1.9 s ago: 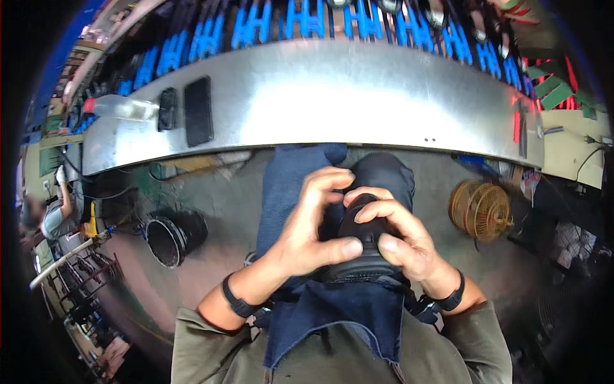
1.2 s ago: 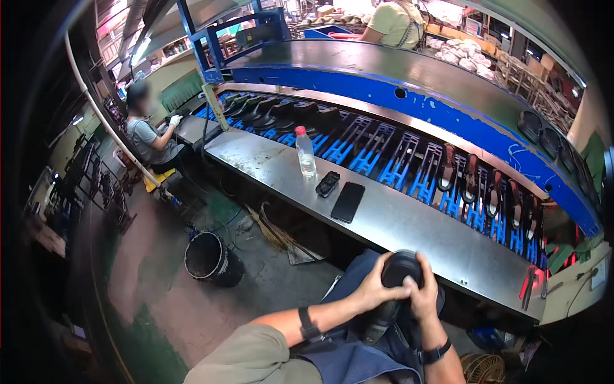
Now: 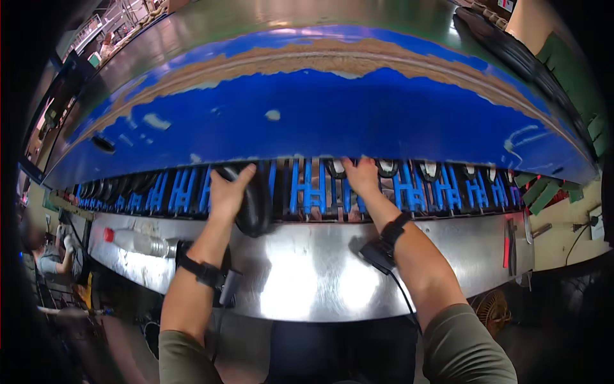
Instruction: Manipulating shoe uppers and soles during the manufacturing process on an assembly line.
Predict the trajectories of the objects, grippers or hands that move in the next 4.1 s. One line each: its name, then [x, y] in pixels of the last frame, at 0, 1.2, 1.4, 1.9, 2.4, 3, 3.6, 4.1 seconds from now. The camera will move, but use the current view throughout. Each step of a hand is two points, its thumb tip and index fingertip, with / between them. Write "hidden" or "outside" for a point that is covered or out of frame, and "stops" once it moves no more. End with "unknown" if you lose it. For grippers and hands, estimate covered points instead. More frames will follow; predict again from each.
black shoe with sole on green last: [249, 200] hidden hidden [217, 167] stops
black shoe upper on green last: [337, 168] [441, 268] [436, 273] [425, 277] [420, 284] outside outside outside
black rubber sole: hidden [573, 104] [572, 228] outside outside [300, 369] outside outside
left hand: [258, 171]/[241, 167] [567, 108]/[562, 95] [576, 210]/[578, 181] [398, 383]/[403, 353] outside [277, 349]/[268, 328] outside outside
right hand: [347, 157]/[354, 150] [417, 281]/[435, 262] [420, 275]/[436, 257] [416, 268]/[433, 251] [415, 269]/[431, 254] outside/[412, 370] outside outside

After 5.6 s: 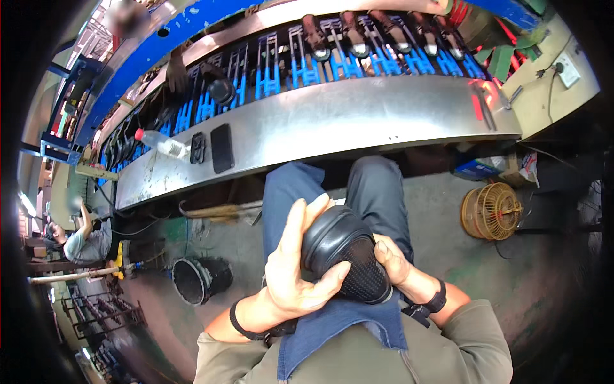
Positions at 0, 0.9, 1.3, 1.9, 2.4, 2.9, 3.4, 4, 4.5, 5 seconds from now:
black shoe upper on green last: [353, 264] [376, 225] [267, 242] [294, 258] [299, 251] [315, 206] [330, 194] [332, 164] [330, 191] [304, 198]
black rubber sole: [326, 235] [356, 204] [293, 213] [306, 214] [315, 232] [326, 242] [343, 244] [335, 177] [329, 204] [295, 143]
left hand: [348, 270]/[302, 199] [361, 257]/[330, 178] [240, 214]/[272, 189] [289, 234]/[260, 174] [270, 200]/[291, 182] [285, 200]/[300, 192] [339, 295]/[345, 288] [328, 183]/[323, 173] [307, 199]/[314, 176] [287, 164]/[289, 151]
right hand: [379, 244]/[344, 240] [398, 200]/[352, 193] [322, 244]/[330, 223] [318, 233]/[289, 189] [346, 279]/[333, 242] [324, 197]/[313, 174] [375, 289]/[374, 281] [338, 184]/[344, 161] [334, 188]/[325, 171] [312, 165]/[324, 128]

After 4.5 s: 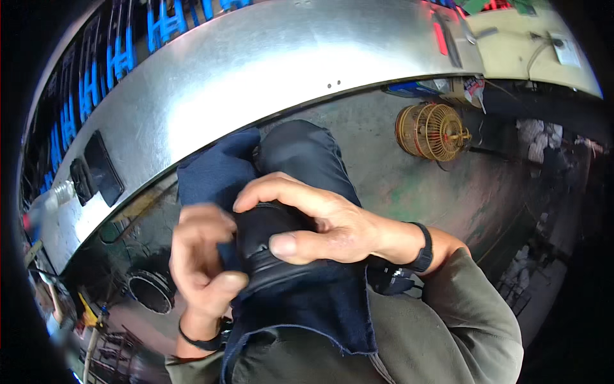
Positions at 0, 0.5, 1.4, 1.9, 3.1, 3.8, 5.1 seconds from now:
black shoe upper on green last: [264, 230] [213, 218] [264, 120] [108, 91] [80, 76] stops
black rubber sole: [276, 276] [179, 178] [306, 119] hidden hidden hidden hidden
black shoe upper on green last: outside outside outside hidden [293, 52] [364, 253] outside
black rubber sole: hidden hidden hidden hidden hidden [219, 250] [262, 342]
left hand: [244, 290]/[231, 221] [181, 206]/[176, 166] [267, 167]/[231, 115] [105, 76]/[92, 71] [63, 194]/[42, 128] [150, 228]/[158, 183] outside/[282, 336]
right hand: [274, 246]/[245, 206] [224, 224]/[221, 146] [336, 29]/[288, 42] [177, 9]/outside [313, 80]/[317, 50] [363, 222]/[323, 207] [342, 313]/[303, 294]

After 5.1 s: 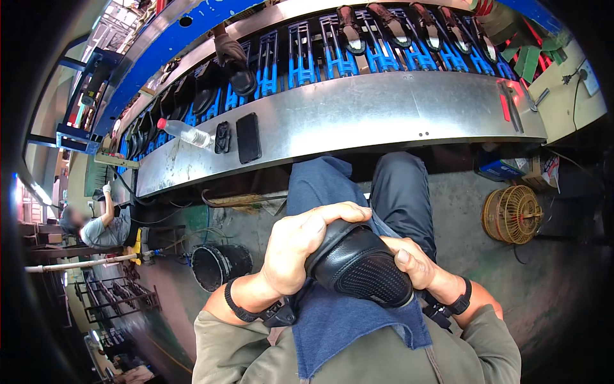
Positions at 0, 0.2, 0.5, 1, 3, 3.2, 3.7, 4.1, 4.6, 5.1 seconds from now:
black shoe upper on green last: [365, 269] [363, 272] [365, 274] [377, 266] [310, 264] [317, 241] [350, 203] [359, 168] [359, 167] [369, 149]
black rubber sole: [331, 240] [330, 243] [333, 248] [344, 240] [300, 211] [328, 205] [347, 223] [358, 231] [368, 202] [366, 171]
left hand: [315, 229]/[355, 217] [313, 236]/[356, 221] [314, 246]/[357, 228] [360, 280]/[350, 216] [274, 203]/[320, 188] [278, 185]/[318, 184] [294, 168]/[321, 159] [336, 224]/[333, 221] [354, 218]/[354, 197] [357, 167]/[354, 155]
right hand: [397, 254]/[369, 256] [400, 255]/[364, 254] [395, 257]/[366, 258] [405, 250]/[366, 251] [324, 236]/[323, 199] [355, 268]/[343, 235] [344, 162]/[342, 148] [354, 213]/[357, 213] [370, 209]/[377, 190] [365, 166]/[378, 151]

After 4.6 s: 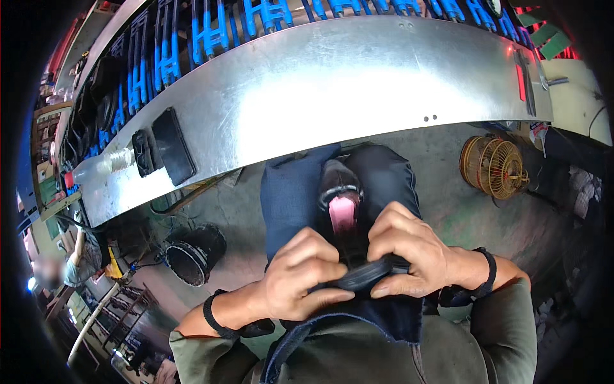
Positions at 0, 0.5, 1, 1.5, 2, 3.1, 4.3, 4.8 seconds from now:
black shoe upper on green last: [342, 202] [350, 177] [289, 234] [316, 248] [401, 231] hidden [147, 54] [147, 54]
black rubber sole: [363, 276] [354, 213] [324, 310] [315, 227] [428, 220] hidden hidden hidden
black shoe upper on green last: outside outside outside outside outside [410, 59] [390, 274] [394, 286]
black rubber sole: hidden hidden hidden hidden hidden hidden [289, 240] [290, 318]
left hand: [345, 292]/[344, 273] [337, 203]/[332, 183] [269, 278]/[294, 209] [295, 264]/[293, 207] [387, 257]/[378, 210] unknown
right hand: [367, 287]/[376, 259] [350, 199]/[368, 168] [348, 315]/[331, 278] [334, 275]/[339, 226] [454, 185]/[426, 178] [422, 118]/[441, 90] [397, 243]/[370, 228] [417, 250]/[375, 251]

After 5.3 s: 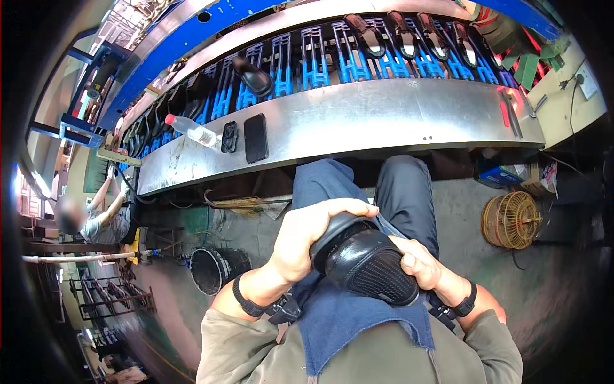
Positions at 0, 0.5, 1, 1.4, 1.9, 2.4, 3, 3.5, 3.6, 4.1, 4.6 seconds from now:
black shoe upper on green last: [372, 267] [372, 273] [370, 278] [374, 264] [411, 246] [405, 247] [306, 252] [337, 255] [346, 257] [350, 243] [347, 223]
black rubber sole: [336, 233] [339, 243] [343, 257] [354, 240] [391, 204] [384, 231] [323, 212] [336, 206] [341, 207] [350, 206] [363, 198]
left hand: [316, 214]/[362, 212] [324, 239]/[365, 224] [319, 252]/[361, 229] [369, 266]/[351, 208] [380, 256]/[384, 183] [367, 276]/[379, 200] [277, 226]/[320, 193] [335, 227]/[307, 162] [347, 233]/[312, 161] [347, 214]/[325, 162] [323, 170]/[342, 171]
right hand: [402, 260]/[372, 249] [395, 262]/[371, 254] [394, 268]/[371, 262] [402, 254]/[374, 253] [438, 215]/[397, 208] [431, 221]/[391, 217] [322, 241]/[318, 188] [350, 238]/[337, 184] [358, 236]/[343, 188] [365, 229]/[353, 194] [382, 261]/[359, 245]

